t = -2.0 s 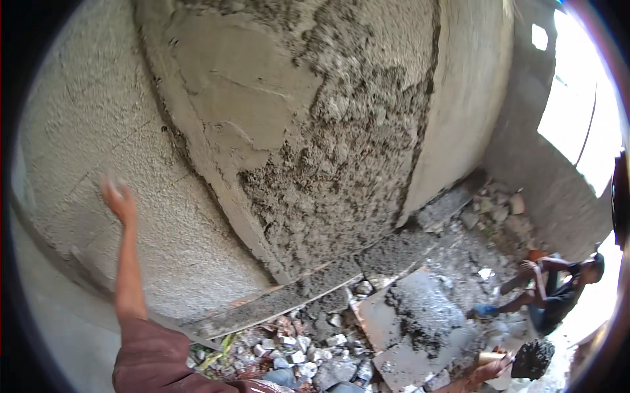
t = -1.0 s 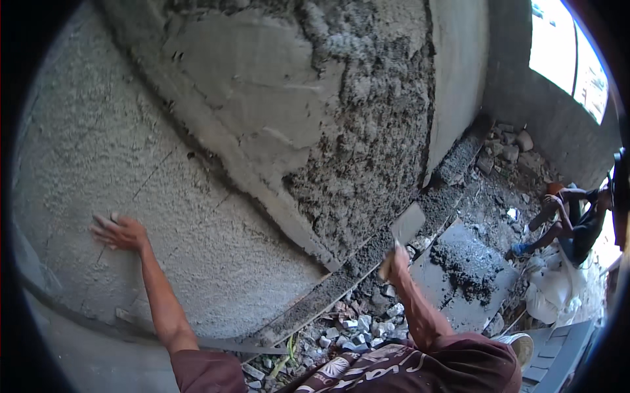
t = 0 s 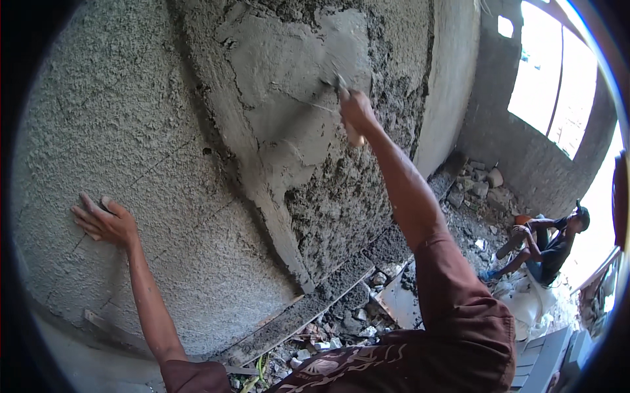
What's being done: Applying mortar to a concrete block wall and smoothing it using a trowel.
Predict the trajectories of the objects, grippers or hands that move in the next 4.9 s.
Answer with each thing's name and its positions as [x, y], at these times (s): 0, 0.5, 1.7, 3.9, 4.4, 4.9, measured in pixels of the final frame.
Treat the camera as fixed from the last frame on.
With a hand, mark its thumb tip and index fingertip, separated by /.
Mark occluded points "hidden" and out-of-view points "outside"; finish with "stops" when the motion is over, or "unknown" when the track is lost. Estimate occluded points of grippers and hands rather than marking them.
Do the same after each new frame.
steel trowel with wooden handle: [344, 98] [290, 195] [346, 137] [455, 321] [563, 256] [384, 148]
left hand: [106, 194]/[84, 188] [110, 192]/[86, 187] [146, 162]/[118, 155] [366, 352]/[362, 348] [147, 169]/[122, 163] [131, 159]/[98, 161]
right hand: [342, 88]/[340, 100] [300, 197]/[299, 206] [341, 142]/[336, 150] [452, 323]/[449, 323] [554, 250]/[554, 251] [372, 158]/[374, 156]

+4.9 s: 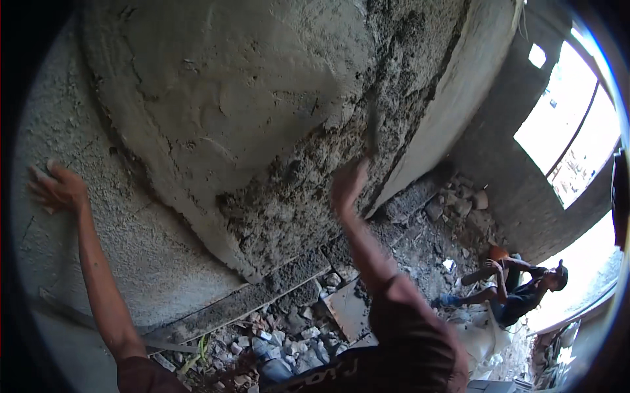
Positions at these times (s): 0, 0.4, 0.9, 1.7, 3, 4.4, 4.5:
steel trowel with wooden handle: [368, 149] [367, 337] [385, 344] [404, 348] [369, 326] [311, 117] [300, 123]
left hand: [55, 155]/[31, 160] [66, 165]/[52, 170] [352, 387]/[349, 371] [331, 369]/[324, 358] [77, 139]/[53, 138] [80, 132]/[54, 133] [80, 134]/[55, 135]
right hand: [350, 158]/[353, 156] [361, 340]/[362, 343] [384, 342]/[380, 346] [401, 349]/[398, 347] [356, 324]/[356, 324] [313, 129]/[305, 140] [300, 142]/[296, 151]

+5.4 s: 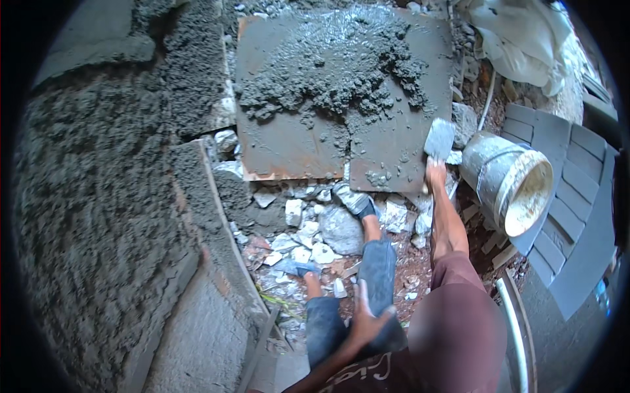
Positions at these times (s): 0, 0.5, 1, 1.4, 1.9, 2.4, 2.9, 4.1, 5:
steel trowel with wooden handle: [437, 153] [392, 86] [518, 87] hidden hidden hidden hidden hidden [164, 295]
left hand: [379, 305]/[356, 282] [385, 294]/[372, 276] [229, 319]/[218, 322] unknown
right hand: [429, 154]/[432, 158] [383, 93]/[386, 96] [444, 160]/[432, 160] unknown

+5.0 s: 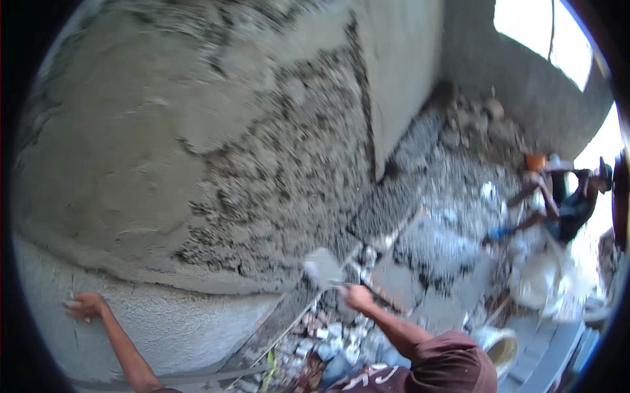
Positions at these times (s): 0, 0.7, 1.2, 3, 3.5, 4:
steel trowel with wooden handle: [333, 279] [439, 288] [428, 289] [591, 211] [338, 267] [414, 301]
left hand: [60, 303]/[53, 312] [363, 372]/[357, 365] [410, 359]/[406, 350] [81, 306]/[70, 311] [79, 301]/[70, 310] [314, 369]/[312, 363]
right hand: [333, 288]/[338, 284] [436, 289]/[438, 290] [429, 293]/[427, 296] [565, 167]/[571, 179] [332, 283]/[340, 278] [413, 302]/[413, 305]

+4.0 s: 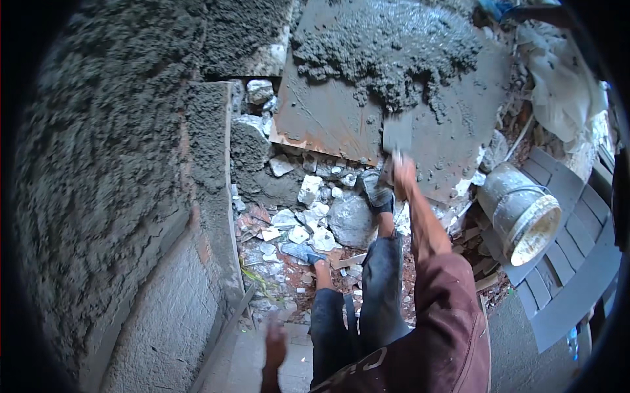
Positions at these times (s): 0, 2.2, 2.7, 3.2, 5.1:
steel trowel with wooden handle: [397, 147] hidden hidden hidden [326, 190]

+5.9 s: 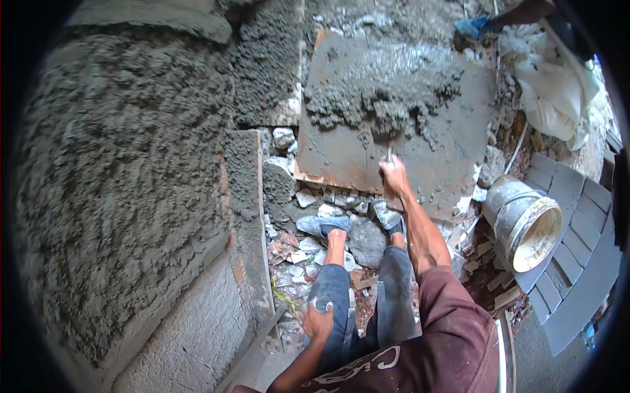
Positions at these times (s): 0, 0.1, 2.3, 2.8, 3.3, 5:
steel trowel with wooden handle: [389, 149] [390, 164] hidden hidden hidden hidden
right hand: [383, 156]/[387, 158] [385, 166]/[387, 172] unknown

